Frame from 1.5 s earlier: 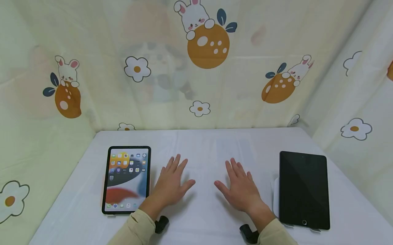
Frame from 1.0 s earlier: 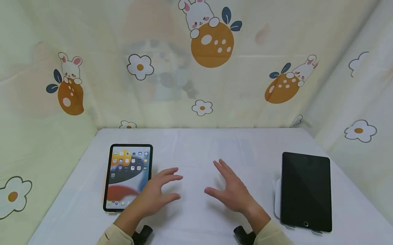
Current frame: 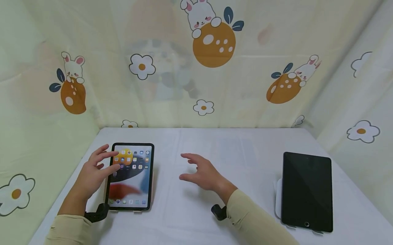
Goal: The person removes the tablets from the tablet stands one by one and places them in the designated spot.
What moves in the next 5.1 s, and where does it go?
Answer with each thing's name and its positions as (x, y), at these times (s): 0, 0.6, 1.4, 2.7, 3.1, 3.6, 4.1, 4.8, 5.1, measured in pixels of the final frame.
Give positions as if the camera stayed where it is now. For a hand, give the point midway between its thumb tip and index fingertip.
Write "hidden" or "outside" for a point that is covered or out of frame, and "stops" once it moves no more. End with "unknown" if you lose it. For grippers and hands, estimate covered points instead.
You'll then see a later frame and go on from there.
tablet with colorful home screen: (130, 176) (130, 176) (130, 175) (147, 169) (160, 172) (171, 174) (182, 171) (187, 166) (189, 166)
left hand: (129, 157) (129, 158) (130, 157) (144, 152) (158, 155) (168, 156) (179, 153) (184, 149) (186, 148)
right hand: (187, 164) (168, 165) (157, 164) (175, 154) (189, 158) (198, 161) (208, 158) (211, 153) (213, 153)

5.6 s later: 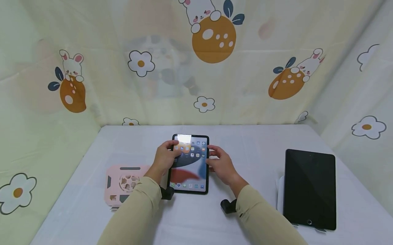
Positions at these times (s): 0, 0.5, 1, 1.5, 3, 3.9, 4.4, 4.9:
left hand: (188, 145) (189, 148) (188, 148) (185, 147) (193, 141) (258, 150) (276, 159) (294, 169)
right hand: (212, 151) (210, 153) (206, 154) (204, 155) (209, 156) (349, 160) (349, 169) (338, 175)

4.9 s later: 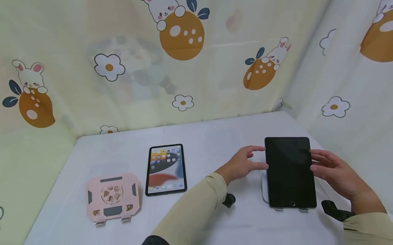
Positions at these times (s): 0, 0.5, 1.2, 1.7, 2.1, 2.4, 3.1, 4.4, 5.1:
black tablet with dark screen: (290, 171) (290, 172) (291, 171) (291, 166) (277, 165) (265, 161) (233, 151) (207, 159) (206, 161)
left hand: (272, 156) (276, 157) (276, 156) (272, 152) (261, 146) (250, 142) (220, 134) (197, 143) (195, 145)
right hand: (311, 156) (306, 156) (307, 153) (305, 148) (294, 149) (283, 145) (252, 135) (225, 144) (223, 146)

